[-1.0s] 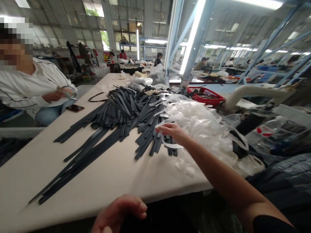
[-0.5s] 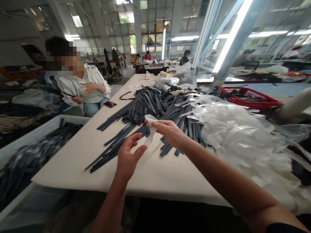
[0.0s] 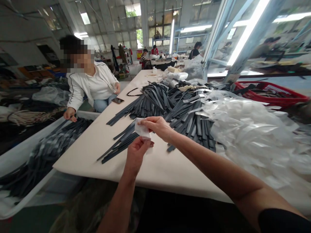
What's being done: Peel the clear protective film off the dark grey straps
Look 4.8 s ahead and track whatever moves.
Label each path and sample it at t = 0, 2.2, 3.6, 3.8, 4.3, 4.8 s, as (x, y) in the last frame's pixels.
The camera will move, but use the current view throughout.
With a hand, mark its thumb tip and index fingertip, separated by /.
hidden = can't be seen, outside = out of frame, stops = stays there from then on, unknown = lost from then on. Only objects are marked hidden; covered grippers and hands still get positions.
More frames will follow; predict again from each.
clear plastic film sleeve: (142, 130) (85, 177) (77, 185) (78, 190) (53, 190) (57, 194)
dark grey strap: hidden hidden (141, 170) (126, 177) (133, 178) (129, 179)
left hand: (151, 141)/(151, 141) (92, 171)/(100, 169) (90, 175)/(92, 177) (101, 176)/(103, 175) (89, 187)/(94, 183) (97, 187)/(102, 182)
right hand: (141, 123)/(138, 126) (190, 133)/(184, 132) (140, 171)/(131, 164) (130, 177)/(119, 168) (128, 181)/(116, 169) (126, 179)/(114, 169)

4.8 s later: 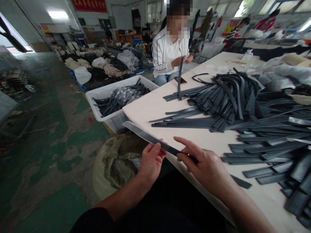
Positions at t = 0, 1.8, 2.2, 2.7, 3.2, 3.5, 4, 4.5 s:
clear plastic film sleeve: (134, 128) (149, 159) (192, 219) (212, 230) (217, 217) (200, 191) (197, 158) (213, 206)
dark grey strap: (185, 156) (161, 174) (197, 226) outside (216, 222) (203, 196) (208, 166) (217, 211)
left hand: (158, 142)/(158, 141) (127, 128)/(129, 124) (194, 175)/(195, 180) (215, 180)/(213, 173) (224, 194)/(218, 200) (194, 150)/(192, 148) (159, 116)/(162, 113) (200, 154)/(204, 162)
right hand: (181, 154)/(173, 139) (203, 201)/(193, 204) (243, 173)/(226, 166) (260, 173)/(238, 160) (266, 164)/(246, 157) outside/(285, 143) outside/(283, 160) (253, 176)/(234, 154)

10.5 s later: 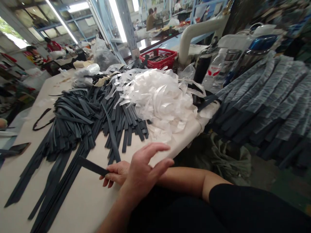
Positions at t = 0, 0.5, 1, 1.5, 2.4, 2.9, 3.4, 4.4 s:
dark grey strap: hidden (114, 147) (107, 154) (65, 167) (59, 177) (60, 174) (58, 174) (62, 168)
clear plastic film sleeve: hidden (165, 130) (31, 141) (41, 197) (47, 192) (31, 206) (52, 198) (58, 199)

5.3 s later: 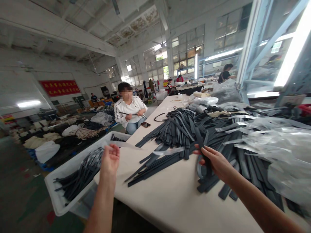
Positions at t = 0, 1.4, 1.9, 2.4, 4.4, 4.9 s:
dark grey strap: (207, 170) (202, 186) (194, 196) (185, 208) outside outside
clear plastic film sleeve: (143, 150) (139, 172) (141, 172) (143, 173) (164, 206) (168, 218)
left hand: (109, 143)/(111, 148) (152, 178)/(151, 178) unknown
right hand: (198, 148)/(196, 146) (172, 192)/(170, 197) unknown

